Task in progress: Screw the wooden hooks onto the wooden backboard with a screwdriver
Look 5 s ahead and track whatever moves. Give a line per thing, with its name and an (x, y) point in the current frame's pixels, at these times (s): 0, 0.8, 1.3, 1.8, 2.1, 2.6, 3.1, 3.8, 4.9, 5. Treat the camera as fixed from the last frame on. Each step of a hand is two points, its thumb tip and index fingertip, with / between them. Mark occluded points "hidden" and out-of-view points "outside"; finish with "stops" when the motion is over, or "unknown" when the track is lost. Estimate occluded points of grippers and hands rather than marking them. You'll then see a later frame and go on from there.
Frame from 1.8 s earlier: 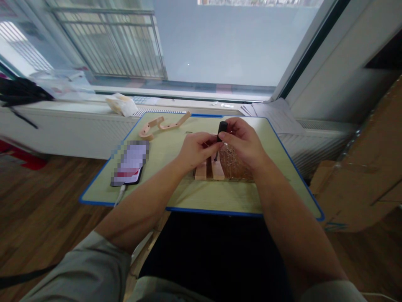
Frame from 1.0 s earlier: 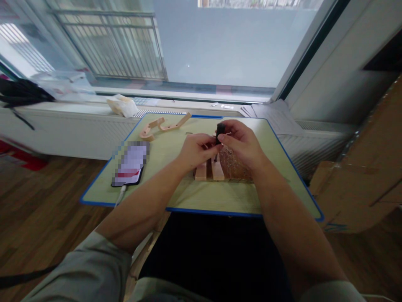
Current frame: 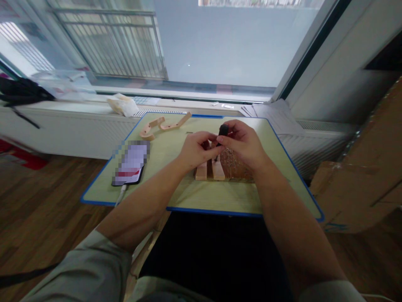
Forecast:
black-handled screwdriver: (221, 138) (220, 137) (221, 137) (220, 138) (221, 137) (218, 137) (219, 138) (221, 136) (206, 125) (209, 125)
brown wooden backboard: (225, 166) (225, 166) (225, 166) (225, 166) (225, 166) (225, 166) (225, 166) (223, 165) (214, 151) (217, 150)
light wooden hook: (202, 170) (202, 170) (202, 170) (202, 170) (202, 170) (202, 170) (202, 170) (205, 172) (195, 153) (195, 153)
light wooden hook: (217, 167) (218, 167) (216, 167) (217, 168) (217, 167) (216, 168) (217, 167) (220, 168) (209, 149) (209, 148)
left hand: (223, 147)/(218, 145) (222, 145)/(221, 146) (225, 145)/(222, 148) (224, 146)/(218, 153) (220, 146)/(219, 145) (222, 145)/(221, 149) (223, 145)/(220, 149) (221, 144)/(220, 151) (217, 130)/(214, 131) (216, 130)/(215, 132)
right hand: (216, 140)/(217, 129) (220, 137)/(216, 126) (221, 137)/(217, 128) (219, 138)/(216, 130) (217, 140)/(219, 130) (220, 135)/(219, 124) (218, 138)/(219, 128) (218, 136)/(217, 129) (209, 114)/(206, 110) (208, 107)/(204, 100)

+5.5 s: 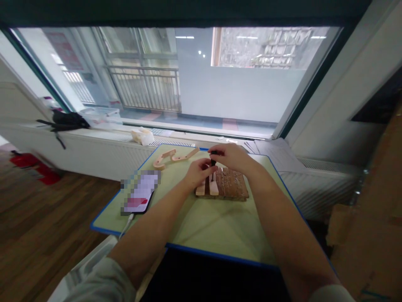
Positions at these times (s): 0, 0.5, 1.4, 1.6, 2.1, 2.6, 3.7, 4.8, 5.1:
right hand: (213, 157)/(207, 156) (216, 158)/(211, 157) (214, 158)/(210, 154) (211, 159)/(214, 159) (212, 159)/(213, 156) (218, 157)/(216, 155) (213, 160)/(214, 159) stops

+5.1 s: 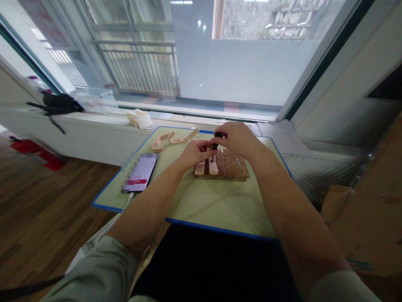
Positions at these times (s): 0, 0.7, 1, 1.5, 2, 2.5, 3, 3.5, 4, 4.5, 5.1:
black-handled screwdriver: (215, 143) (215, 142) (234, 126) (249, 159) (253, 168) (266, 180) (259, 177) (258, 180) (253, 168) (256, 167) (260, 167)
brown wooden backboard: (221, 165) (221, 165) (221, 165) (222, 164) (222, 168) (234, 182) (226, 181) (219, 174) stops
light wooden hook: (200, 168) (200, 168) (200, 168) (201, 160) (202, 164) (211, 175) (201, 174) (194, 173) stops
light wooden hook: (213, 164) (213, 164) (213, 164) (212, 159) (213, 165) (225, 176) (216, 175) (209, 170) stops
left hand: (216, 151)/(215, 150) (210, 146)/(213, 148) (192, 136)/(195, 135) (205, 146)/(203, 145) (206, 145)/(206, 145) (208, 157)/(214, 156) (194, 150)/(200, 145) (192, 146)/(195, 143) (193, 145)/(188, 138) (193, 145)/(188, 143) (187, 138)/(186, 139)
right hand: (213, 139)/(212, 139) (211, 139)/(211, 138) (240, 108)/(235, 109) (243, 152)/(246, 154) (245, 155)/(243, 153) (259, 167)/(257, 168) (247, 167)/(246, 164) (241, 168)/(243, 168) (244, 154)/(246, 156) (253, 155)/(255, 153) (260, 154)/(263, 155)

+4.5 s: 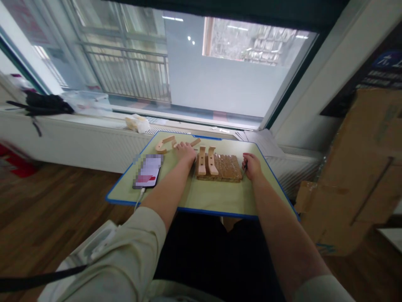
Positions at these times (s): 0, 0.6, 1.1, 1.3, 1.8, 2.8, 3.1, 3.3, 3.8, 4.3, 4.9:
black-handled screwdriver: (245, 166) (248, 166) (246, 166) (254, 166) (249, 168) (239, 175) (237, 177) (234, 180) (237, 179) (233, 178) (248, 167)
light wooden hook: (188, 146) (186, 140) (199, 133) (206, 134) (232, 155) (226, 165) stops
left hand: (192, 148)/(187, 146) (187, 142)/(185, 143) (200, 136)/(200, 125) (208, 139)/(210, 130) (228, 157)/(236, 152) (221, 147)/(222, 144) (216, 145)/(212, 139) (214, 148)/(211, 149) stops
right hand: (242, 156)/(244, 154) (248, 155)/(250, 156) (245, 155)/(248, 156) (248, 151)/(245, 151) (242, 149)/(233, 163) (225, 161)/(221, 163) (222, 161)/(218, 164) (220, 163)/(217, 166) (222, 159)/(221, 163) (218, 159)/(220, 161) (240, 155)/(238, 158)

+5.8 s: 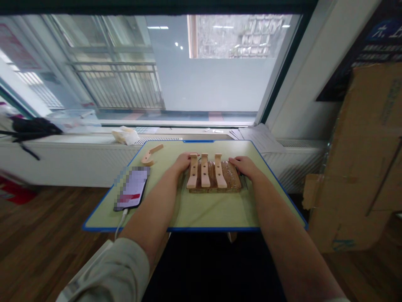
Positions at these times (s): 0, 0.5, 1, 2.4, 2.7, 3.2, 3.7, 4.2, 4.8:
black-handled screwdriver: (240, 173) hidden hidden (230, 163) (227, 165) (223, 165) (224, 164) (221, 165) (220, 166)
brown wooden backboard: (214, 176) (215, 177) (216, 177) (205, 180) stops
light wooden hook: (193, 172) (195, 173) (195, 174) (182, 183) stops
light wooden hook: (205, 171) (206, 172) (206, 172) (195, 179) stops
light wooden hook: (219, 172) (220, 172) (221, 173) (211, 175) stops
right hand: (229, 159)/(232, 168) (229, 159)/(233, 167) (229, 159)/(233, 167) (219, 161)/(225, 164) (214, 162)/(214, 165) (211, 164)/(209, 164) (212, 162)/(212, 162) (211, 164)/(209, 163) (211, 165)/(207, 164)

